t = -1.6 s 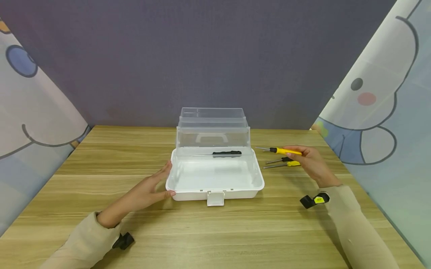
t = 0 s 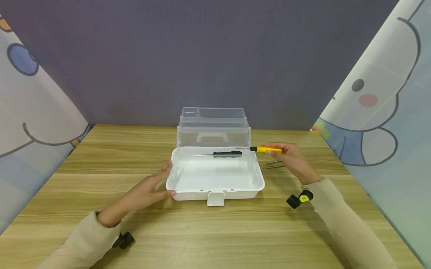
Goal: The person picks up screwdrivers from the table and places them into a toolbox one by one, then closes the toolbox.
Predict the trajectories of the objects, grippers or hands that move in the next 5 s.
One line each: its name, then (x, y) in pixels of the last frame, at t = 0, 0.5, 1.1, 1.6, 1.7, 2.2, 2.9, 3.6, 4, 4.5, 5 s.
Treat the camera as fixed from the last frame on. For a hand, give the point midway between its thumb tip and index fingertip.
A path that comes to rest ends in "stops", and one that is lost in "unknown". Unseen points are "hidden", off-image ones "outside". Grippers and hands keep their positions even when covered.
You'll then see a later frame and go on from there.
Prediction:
orange-yellow screwdriver with black collar: (261, 149) (253, 148) (246, 146) (240, 144) (239, 145) (235, 146) (231, 145) (227, 147) stops
right hand: (266, 149) (259, 149) (250, 145) (245, 144) (244, 145) (240, 146) (236, 145) (231, 145) stops

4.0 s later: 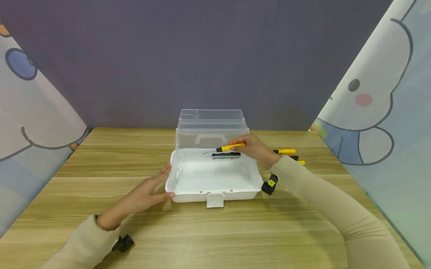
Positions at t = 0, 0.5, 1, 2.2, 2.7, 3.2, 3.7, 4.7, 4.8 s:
right hand: (229, 148) (230, 150) (230, 149) (235, 149) (247, 147) (254, 150) (258, 152) (266, 151) (267, 151)

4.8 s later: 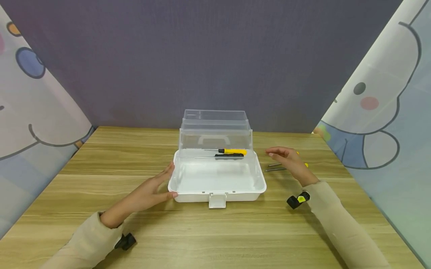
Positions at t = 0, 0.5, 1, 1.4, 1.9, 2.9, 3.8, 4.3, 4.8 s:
right hand: (270, 153) (274, 154) (275, 155) (280, 156) (286, 160) (305, 163) (307, 165) (306, 166) (302, 169)

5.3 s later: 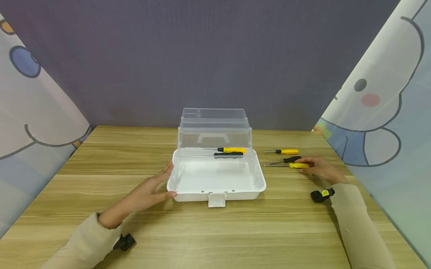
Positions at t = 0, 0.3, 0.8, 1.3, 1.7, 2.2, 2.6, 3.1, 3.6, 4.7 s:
long screwdriver with bright yellow handle: (290, 165) (290, 166) (290, 168) (288, 166) (287, 166) (288, 163) (288, 161) (286, 160) (286, 159) (290, 155)
right hand: (300, 167) (301, 169) (301, 171) (298, 170) (298, 169) (299, 166) (299, 164) (298, 163) (298, 161) (303, 157)

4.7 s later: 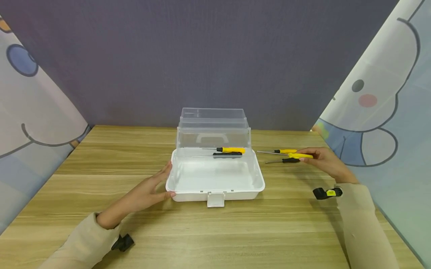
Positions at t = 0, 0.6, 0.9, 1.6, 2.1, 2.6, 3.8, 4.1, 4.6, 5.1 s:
long screwdriver with bright yellow handle: (289, 155) (287, 155) (286, 154) (287, 154) (284, 154) (278, 153) (268, 148) (264, 147) (257, 145) (249, 146)
right hand: (302, 157) (300, 156) (299, 156) (299, 156) (296, 156) (289, 155) (278, 150) (275, 149) (268, 147) (260, 147)

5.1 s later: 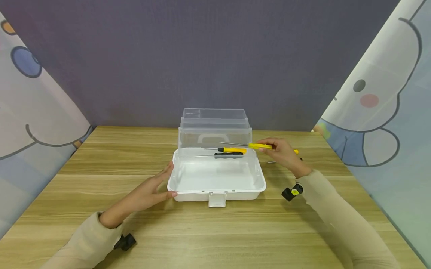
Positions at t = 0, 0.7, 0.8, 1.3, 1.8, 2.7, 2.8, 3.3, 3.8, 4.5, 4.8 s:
long screwdriver with bright yellow handle: (250, 146) (241, 144) (239, 145) (234, 144) (228, 144) (227, 146) stops
right hand: (261, 147) (251, 146) (249, 146) (243, 145) (236, 146) stops

